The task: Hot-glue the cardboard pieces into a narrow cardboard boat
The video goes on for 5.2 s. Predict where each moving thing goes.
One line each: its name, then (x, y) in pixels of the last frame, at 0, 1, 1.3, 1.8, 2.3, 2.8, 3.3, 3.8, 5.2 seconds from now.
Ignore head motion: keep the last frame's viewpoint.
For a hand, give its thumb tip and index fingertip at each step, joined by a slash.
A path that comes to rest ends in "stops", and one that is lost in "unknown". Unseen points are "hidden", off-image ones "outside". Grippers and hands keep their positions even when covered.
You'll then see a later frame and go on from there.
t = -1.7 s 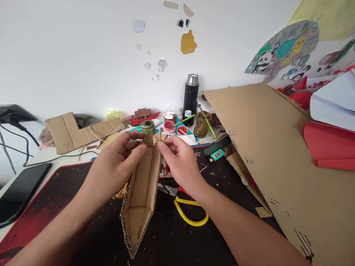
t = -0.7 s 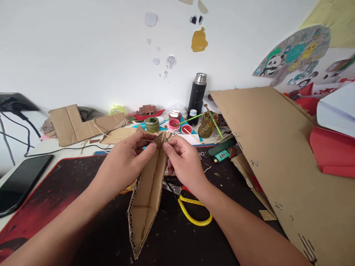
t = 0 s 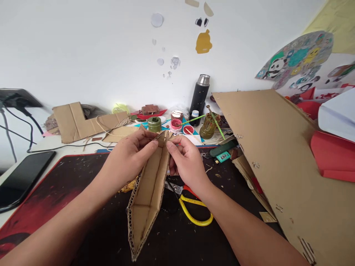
narrow cardboard boat: (148, 192) (154, 190) (155, 191) (155, 189) (155, 189) (153, 189) (155, 191) stops

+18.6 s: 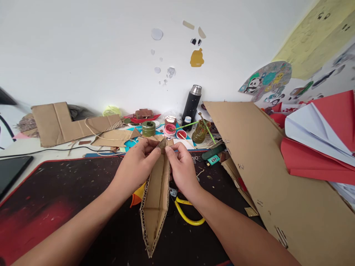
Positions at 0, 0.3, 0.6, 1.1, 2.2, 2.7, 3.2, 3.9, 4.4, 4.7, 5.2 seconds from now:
narrow cardboard boat: (155, 196) (155, 196) (155, 196) (154, 195) (146, 194) (143, 194) (140, 194) (143, 195) stops
left hand: (164, 146)/(162, 147) (164, 146)/(161, 146) (164, 146)/(161, 147) (163, 146)/(161, 147) (162, 144)/(160, 144) (160, 144)/(158, 141) (159, 144)/(160, 139) (161, 144)/(159, 144) stops

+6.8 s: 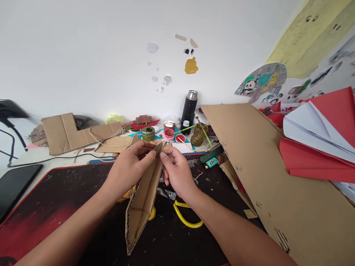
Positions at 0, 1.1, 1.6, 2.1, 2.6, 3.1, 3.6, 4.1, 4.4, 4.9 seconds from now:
narrow cardboard boat: (143, 198) (143, 197) (143, 198) (144, 198) (144, 198) (144, 198) (144, 197) (138, 197) (134, 198) (134, 198)

